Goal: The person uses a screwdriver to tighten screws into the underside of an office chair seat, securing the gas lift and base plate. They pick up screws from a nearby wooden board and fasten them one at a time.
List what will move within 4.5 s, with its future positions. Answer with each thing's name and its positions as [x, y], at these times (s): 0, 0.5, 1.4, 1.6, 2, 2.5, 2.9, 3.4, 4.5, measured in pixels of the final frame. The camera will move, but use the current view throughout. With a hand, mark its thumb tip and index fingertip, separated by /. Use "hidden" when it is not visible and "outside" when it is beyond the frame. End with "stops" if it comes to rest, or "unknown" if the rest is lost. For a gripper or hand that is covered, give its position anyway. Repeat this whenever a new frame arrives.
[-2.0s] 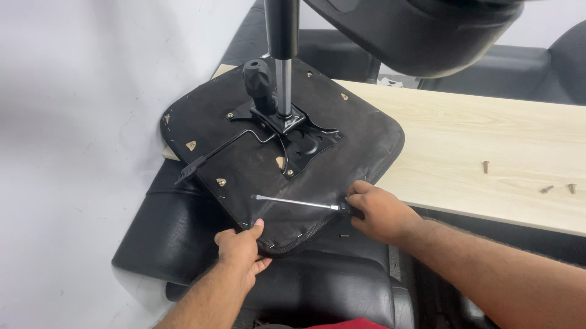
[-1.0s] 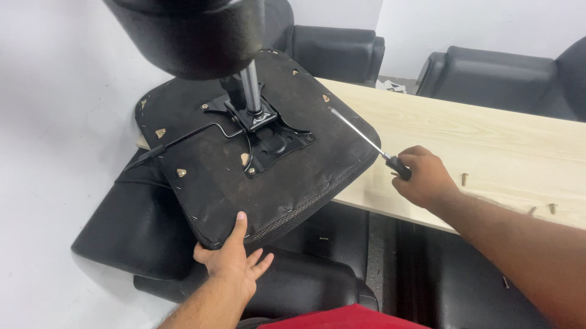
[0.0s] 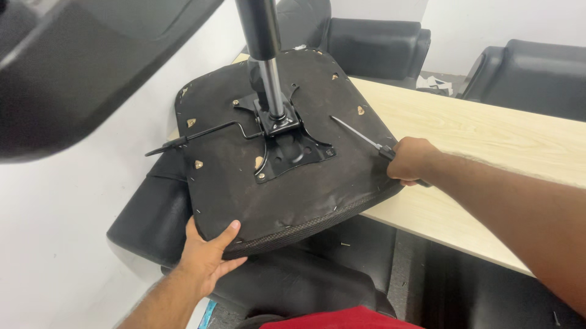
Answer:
black-handled screwdriver: [377, 146] [370, 175] [365, 161] [355, 152] [357, 150] [350, 147] [344, 143] [339, 143] [335, 145]
small metal screw: hidden hidden hidden hidden [332, 178] [330, 177] [325, 168] [324, 171] [321, 172]
left hand: [237, 223]/[201, 215] [211, 213]/[179, 201] [242, 178]/[218, 151] [284, 137]/[247, 100] [298, 91]/[293, 93] [292, 87]/[286, 87] [292, 87]/[286, 87] [292, 89]/[286, 86] [315, 173]/[316, 161]
right hand: [400, 170]/[399, 174] [385, 206]/[388, 209] [361, 197]/[363, 196] [346, 191]/[348, 189] [340, 182]/[340, 178] [332, 183]/[336, 179] [328, 170]/[332, 171] [327, 168]/[332, 173] [322, 170]/[330, 174]

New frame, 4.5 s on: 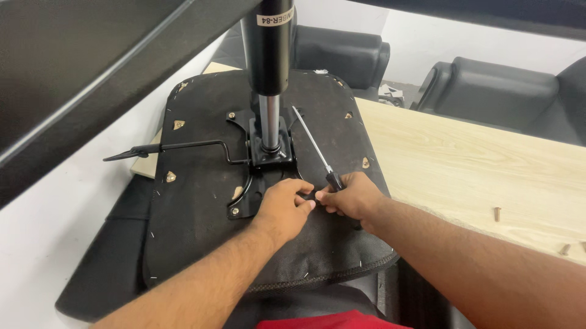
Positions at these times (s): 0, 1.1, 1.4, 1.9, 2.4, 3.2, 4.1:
black-handled screwdriver: [329, 169] [381, 175] [397, 156] [378, 152] [369, 148] [353, 154] [354, 155]
right hand: [317, 197]/[325, 200] [407, 198]/[404, 166] [410, 148]/[430, 132] [391, 131]/[395, 123] [398, 99]/[419, 94] [371, 112]/[395, 109] [373, 114]/[397, 112]

